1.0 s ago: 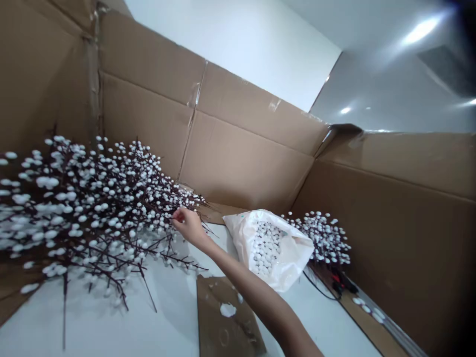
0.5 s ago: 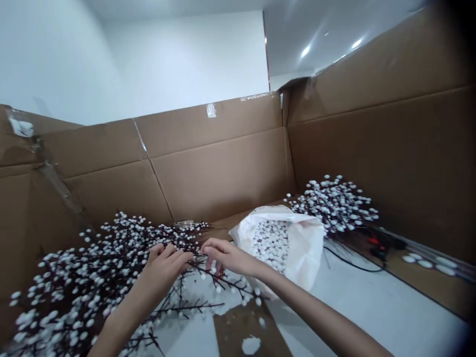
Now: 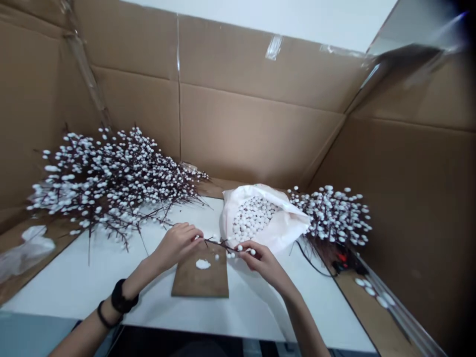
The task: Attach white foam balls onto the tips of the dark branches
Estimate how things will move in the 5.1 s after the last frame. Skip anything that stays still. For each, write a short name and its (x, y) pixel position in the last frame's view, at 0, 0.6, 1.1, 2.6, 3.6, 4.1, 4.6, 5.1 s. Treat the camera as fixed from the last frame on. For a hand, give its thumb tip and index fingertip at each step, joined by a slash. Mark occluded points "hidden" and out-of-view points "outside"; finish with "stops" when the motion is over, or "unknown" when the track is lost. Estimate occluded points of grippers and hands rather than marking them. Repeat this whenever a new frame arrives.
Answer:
dark branch with white foam balls: (222, 245) (213, 264) (212, 266) (203, 263) (194, 247) (190, 241) (190, 240) (189, 236)
left hand: (203, 238)/(202, 241) (198, 261)/(198, 259) (198, 261)/(200, 261) (187, 241)/(185, 249) (175, 231)/(172, 240) (172, 227)/(170, 233) (172, 225)/(167, 235) (172, 226)/(167, 237)
right hand: (239, 252)/(237, 253) (230, 273)/(230, 270) (230, 273)/(229, 269) (204, 264)/(205, 271) (217, 258)/(215, 254) (222, 252)/(216, 250) (227, 246)/(220, 244) (211, 250)/(212, 249)

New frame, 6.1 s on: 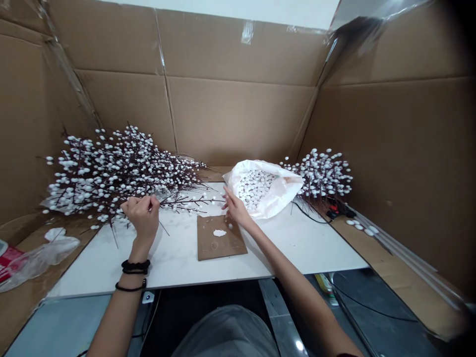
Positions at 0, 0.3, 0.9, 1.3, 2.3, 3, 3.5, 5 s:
dark branch with white foam balls: (186, 201) (194, 209) (200, 219) (199, 214) (186, 209) (184, 199) (188, 134) (221, 107)
white foam ball: hidden hidden hidden hidden hidden (247, 196) (256, 132) (223, 131)
left hand: (153, 197)/(152, 213) (173, 202)/(170, 213) (186, 206)/(181, 213) (180, 203)/(176, 212) (170, 199)/(166, 211) (164, 199)/(165, 209) (188, 156)/(189, 163) (211, 143)/(213, 139)
right hand: (226, 197)/(221, 190) (229, 208)/(222, 204) (226, 227)/(224, 228) (229, 219)/(223, 221) (243, 209)/(232, 205) (240, 194)/(242, 196) (262, 129)/(255, 133) (225, 128)/(223, 131)

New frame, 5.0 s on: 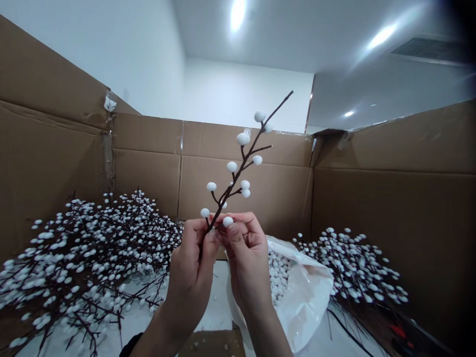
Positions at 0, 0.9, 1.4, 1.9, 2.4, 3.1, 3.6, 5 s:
dark branch with white foam balls: (227, 193) (225, 195) (222, 196) (226, 201) (225, 199) (206, 200) (203, 202) (221, 219)
white foam ball: (228, 222) (226, 225) (224, 227) (224, 228) (221, 227) (209, 222) (205, 220) (224, 245)
left hand: (213, 232)/(217, 226) (212, 236)/(215, 228) (209, 236)/(211, 225) (210, 236)/(215, 226) (209, 234)/(215, 223) (199, 211)/(199, 213) (196, 210)/(194, 211) (220, 227)/(224, 222)
right hand: (230, 220)/(229, 221) (227, 222)/(226, 228) (224, 225)/(226, 231) (225, 227)/(229, 234) (222, 225)/(226, 231) (210, 221)/(212, 224) (251, 262)/(253, 262) (246, 211)/(243, 210)

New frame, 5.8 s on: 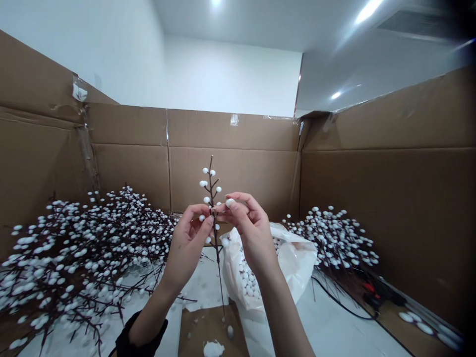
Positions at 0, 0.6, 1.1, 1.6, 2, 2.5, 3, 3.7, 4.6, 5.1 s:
dark branch with white foam balls: (214, 218) (211, 217) (211, 209) (213, 209) (211, 209) (211, 209) (210, 211) (212, 210) (209, 225) (195, 244)
white foam ball: (216, 227) (216, 243) (208, 244) (206, 246) (206, 249) (205, 253) hidden hidden (206, 248) hidden
white foam ball: (230, 203) (225, 205) (218, 210) (217, 211) (216, 212) (215, 214) (218, 212) (216, 218) (219, 216) (194, 238)
left hand: (214, 216)/(212, 214) (209, 217)/(212, 222) (206, 218)/(212, 222) (206, 222)/(213, 225) (204, 223)/(211, 226) (204, 224)/(212, 228) (206, 224)/(211, 224) (206, 227)/(214, 231) (188, 223)/(201, 222) (194, 211)/(192, 206)
right hand: (231, 200)/(227, 199) (224, 206)/(225, 200) (216, 213)/(217, 206) (215, 214)/(218, 209) (213, 215)/(217, 210) (214, 215)/(216, 211) (217, 213)/(219, 216) (215, 220)/(221, 221) (217, 215)/(220, 214) (193, 245)/(196, 240)

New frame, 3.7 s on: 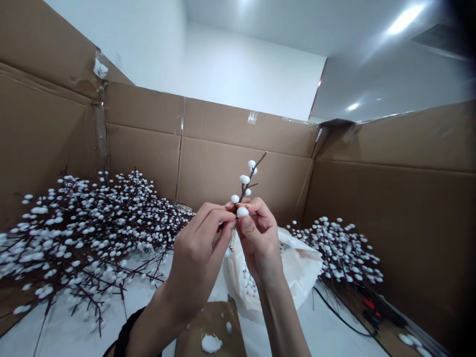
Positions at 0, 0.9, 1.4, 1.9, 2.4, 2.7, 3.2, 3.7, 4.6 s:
dark branch with white foam balls: (238, 203) (235, 219) (218, 236) (201, 220) (215, 241) (212, 246) (222, 238) (220, 237) (214, 222)
white foam ball: (242, 212) (246, 211) (222, 230) (194, 220) (213, 238) (212, 242) hidden hidden hidden
white foam ball: hidden hidden hidden hidden hidden hidden (258, 198) (254, 201) (240, 205)
left hand: (229, 220)/(239, 226) (213, 214)/(226, 214) (216, 203)/(213, 197) (202, 194)/(198, 193) (227, 215)/(217, 214) (228, 214)/(218, 220) (232, 215)/(226, 219) (229, 210)/(226, 217) (226, 212)/(227, 209)
right hand: (241, 214)/(246, 216) (245, 210)/(247, 209) (223, 237)/(221, 232) (259, 221)/(253, 231) (246, 229)/(248, 228) (252, 223)/(253, 231) (258, 197)/(257, 189) (261, 196)/(248, 203) (246, 201)/(238, 210)

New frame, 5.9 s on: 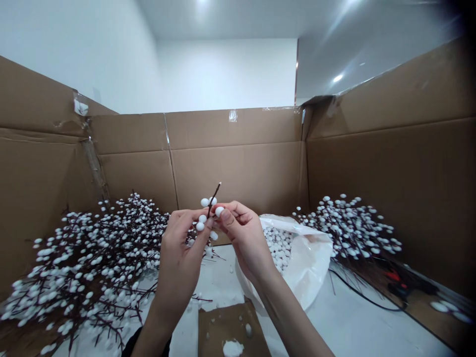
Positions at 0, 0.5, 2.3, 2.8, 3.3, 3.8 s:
dark branch with white foam balls: (205, 228) (204, 229) (208, 274) (205, 271) (203, 272) (207, 278)
white foam ball: (219, 211) (218, 214) (208, 226) (213, 229) (215, 232) (218, 235)
white foam ball: hidden hidden hidden hidden (252, 198) (232, 201)
left hand: (211, 219)/(215, 216) (210, 220)/(215, 216) (206, 213)/(205, 220) (211, 217)/(214, 226) (214, 217)/(217, 226) (218, 221)/(223, 225)
right hand: (219, 207)/(217, 213) (216, 210)/(216, 214) (259, 229)/(262, 232) (252, 223)/(254, 228) (250, 199)/(246, 196) (238, 197)/(230, 200)

